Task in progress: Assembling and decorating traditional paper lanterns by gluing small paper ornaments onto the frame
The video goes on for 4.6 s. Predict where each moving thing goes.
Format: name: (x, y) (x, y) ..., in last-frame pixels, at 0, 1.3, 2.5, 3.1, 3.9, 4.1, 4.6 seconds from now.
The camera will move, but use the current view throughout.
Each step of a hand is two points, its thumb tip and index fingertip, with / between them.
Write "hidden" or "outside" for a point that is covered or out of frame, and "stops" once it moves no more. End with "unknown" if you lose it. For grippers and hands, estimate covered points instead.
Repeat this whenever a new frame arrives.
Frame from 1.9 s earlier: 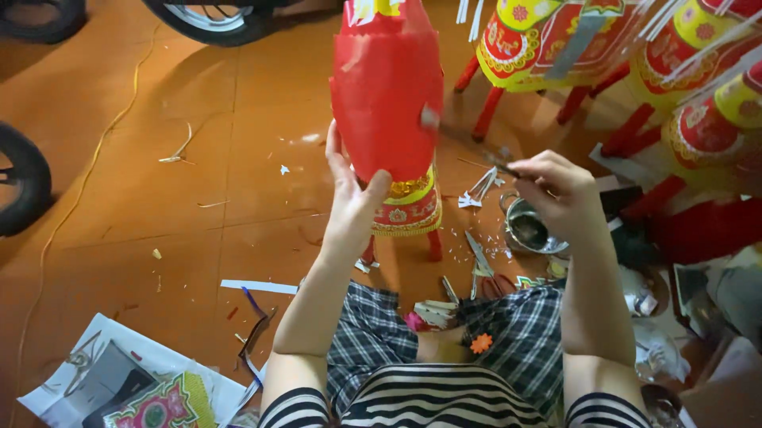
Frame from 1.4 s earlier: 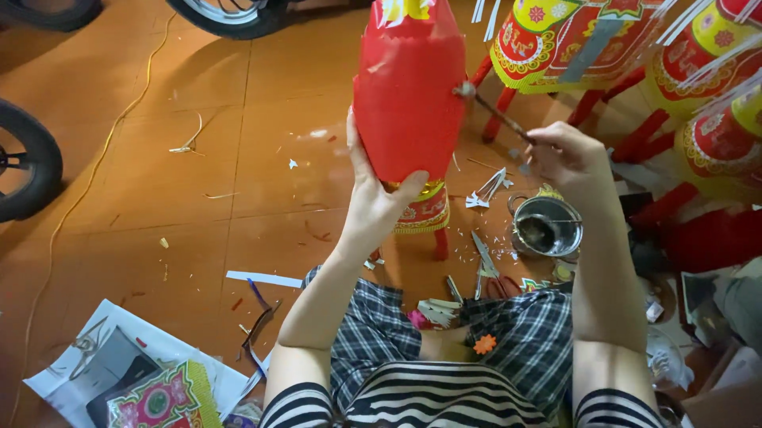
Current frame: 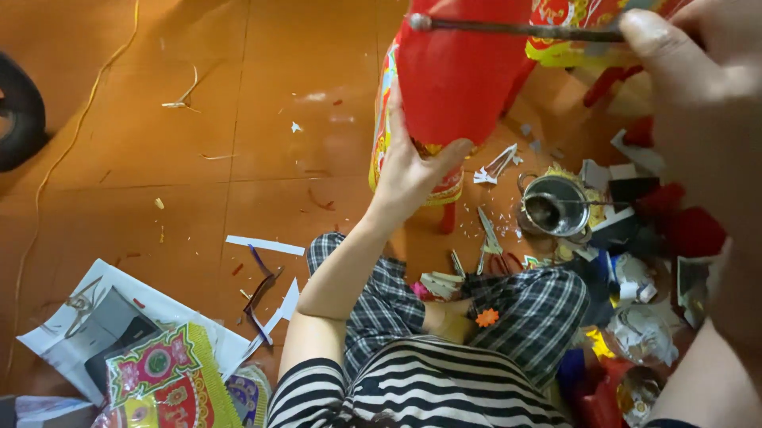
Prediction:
red paper horse figure: (443, 95) (373, 112) (445, 104) (444, 87) (434, 87) (426, 87) (415, 94)
glue brush stick: (524, 30) hidden (418, 190) (437, 193) (474, 186) (440, 199) (460, 176)
left hand: (467, 149)/(407, 77) (393, 243)/(396, 228) (364, 137)/(415, 133) (362, 133)/(415, 129) (406, 155)/(406, 121) (409, 157)/(402, 117) (412, 159)/(392, 115)
right hand: (643, 29)/(659, 48) (562, 244)/(564, 245) (431, 243)/(430, 236) (436, 247)/(436, 238) (469, 242)/(465, 235) (451, 245)/(450, 235) (462, 225)/(452, 218)

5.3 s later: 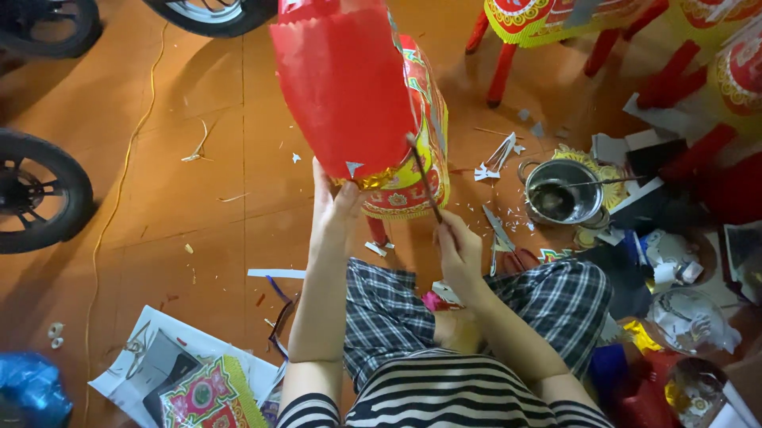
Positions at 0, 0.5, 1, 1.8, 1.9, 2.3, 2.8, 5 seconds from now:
red paper horse figure: (363, 113) (372, 121) (345, 118) (305, 137) (313, 144) (334, 122) (343, 125) (398, 114)
glue brush stick: (426, 184) (417, 199) (471, 199) (536, 198) (503, 175) (420, 144) (423, 153) hidden
left hand: (350, 186)/(333, 145) (357, 195)/(324, 155) (353, 216)/(359, 206) (368, 248)/(347, 231) (373, 247)/(352, 230) (374, 234)/(367, 238) (370, 230)/(363, 230) (380, 222)/(372, 206)
right hand: (445, 230)/(437, 217) (437, 234)/(423, 227) (581, 222)/(578, 224) (565, 222)/(555, 218) (536, 213)/(524, 204) (448, 181)/(439, 172) (444, 178)/(443, 170) unknown

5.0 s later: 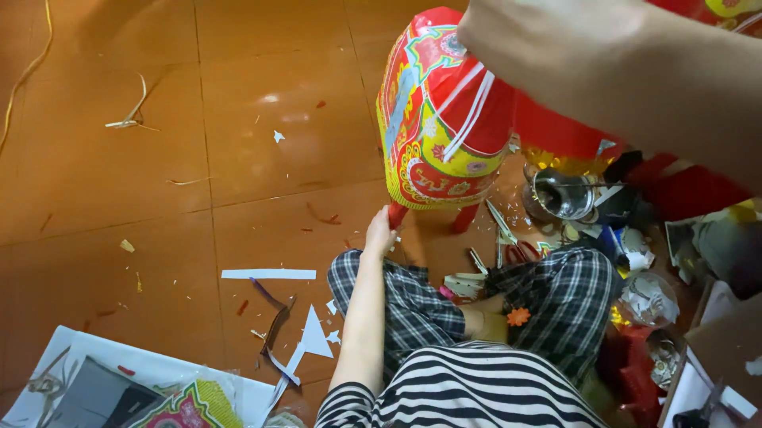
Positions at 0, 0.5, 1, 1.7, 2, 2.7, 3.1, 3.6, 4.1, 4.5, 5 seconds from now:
red paper horse figure: (476, 119) (489, 113) (517, 90) (525, 88) (518, 92) (514, 122) stops
glue brush stick: hidden hidden (594, 118) (689, 9) (639, 34) (597, 194) hidden hidden hidden hidden (557, 231)
blue foil ribbon: (279, 325) (279, 325) (279, 325) (279, 325) (279, 325) (279, 325) (279, 325) (279, 325) (279, 325) (274, 357) (257, 348)
left hand: (405, 227)/(396, 210) (406, 222)/(396, 206) (412, 222)/(394, 197) (403, 220)/(398, 199) (403, 221)/(396, 197) (390, 259)/(375, 231) (393, 286)/(389, 276) (402, 285)/(401, 282) (299, 352)/(299, 350) (284, 387)/(279, 384) (269, 359)/(253, 349)

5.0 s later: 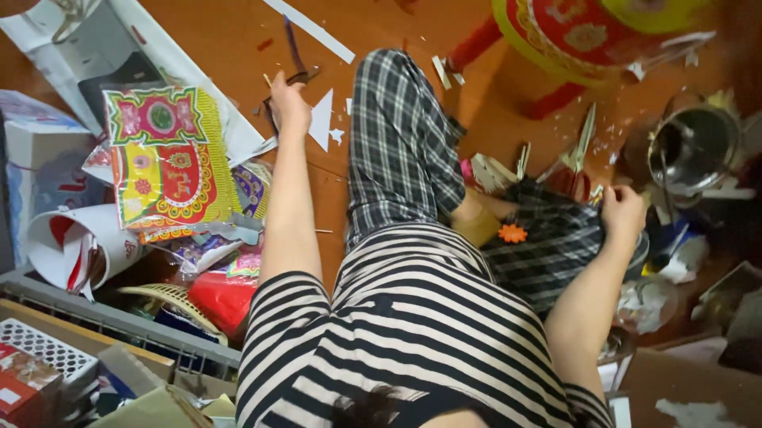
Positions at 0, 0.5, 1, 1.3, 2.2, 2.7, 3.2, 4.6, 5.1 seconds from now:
red paper horse figure: (595, 36) (595, 36) (595, 36) (595, 36) (595, 36) (595, 36) (595, 36) outside outside
blue foil ribbon: (292, 74) (351, 31) (522, 110) (589, 122) outside outside (678, 9) outside outside
left hand: (295, 90)/(286, 70) (356, 49)/(357, 16) (508, 127)/(566, 65) (514, 128)/(551, 105) outside outside outside outside outside
right hand: (609, 185)/(614, 190) (580, 178)/(581, 170) (548, 123)/(545, 103) (693, 170)/(711, 157) outside outside outside outside outside

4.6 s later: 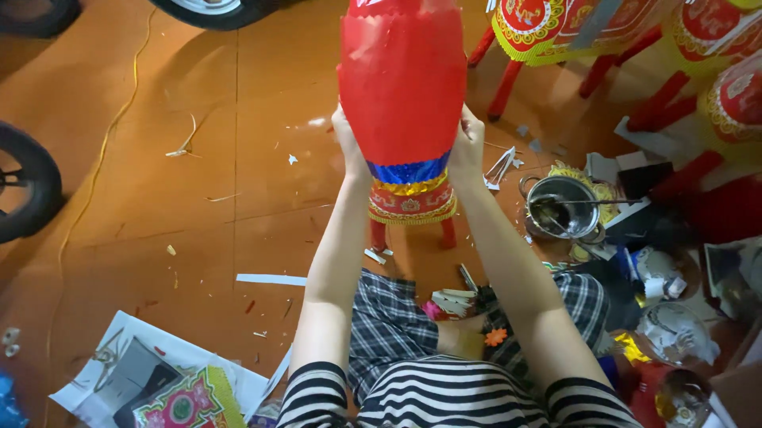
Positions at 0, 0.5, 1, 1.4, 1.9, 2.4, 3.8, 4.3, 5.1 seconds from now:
red paper horse figure: (404, 113) (405, 108) (405, 115) (413, 115) (409, 99) (410, 105) (422, 180) (422, 195) (422, 195)
white fringed paper strip: (272, 279) (272, 279) (272, 279) (272, 279) (272, 279) (272, 279) (272, 279) (237, 299) (333, 241)
left hand: (372, 99)/(382, 103) (359, 103)/(381, 96) (358, 117)/(380, 109) (359, 102)/(382, 86) (366, 200)/(357, 126) (386, 203)/(395, 137) (332, 198)/(335, 201) (313, 301)/(309, 296) (357, 259)/(356, 258)
right hand: (449, 102)/(432, 115) (466, 94)/(431, 81) (455, 125)/(426, 120) (459, 124)/(435, 100) (473, 196)/(465, 126) (450, 201)/(443, 131) (493, 162)/(481, 151) (460, 267)/(464, 272) (402, 286)/(400, 278)

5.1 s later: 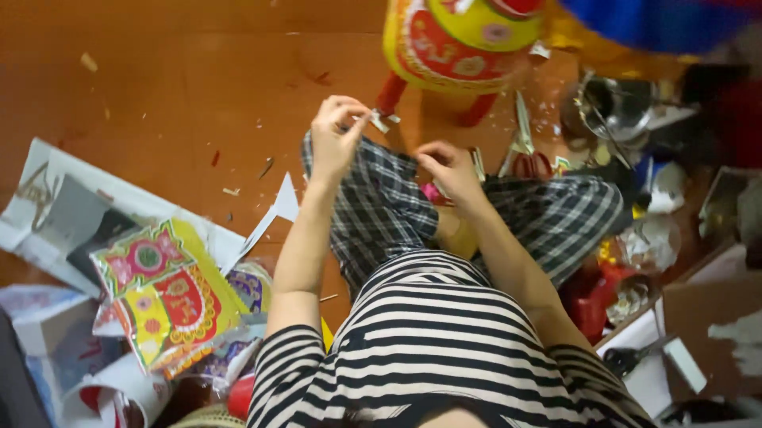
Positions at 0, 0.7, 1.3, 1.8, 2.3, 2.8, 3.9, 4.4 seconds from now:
white fringed paper strip: (383, 126) (346, 196) (446, 180) (610, 131) (621, 109) (693, 141) (701, 355) hidden
white fringed paper strip: (255, 234) (255, 234) (226, 239) (247, 217) (239, 200) (391, 174) (511, 228) hidden
left hand: (372, 118)/(370, 117) (394, 157)/(387, 139) (245, 218)/(238, 207) (251, 199)/(233, 198) (232, 183)/(221, 175) (380, 150)/(377, 132) (462, 154)/(474, 123) outside
right hand: (418, 162)/(419, 152) (409, 156)/(411, 148) (494, 152)/(500, 151) (597, 110)/(602, 102) (556, 108)/(556, 107) (588, 105)/(597, 89) (556, 129)/(553, 123) (701, 28)/(722, 12)

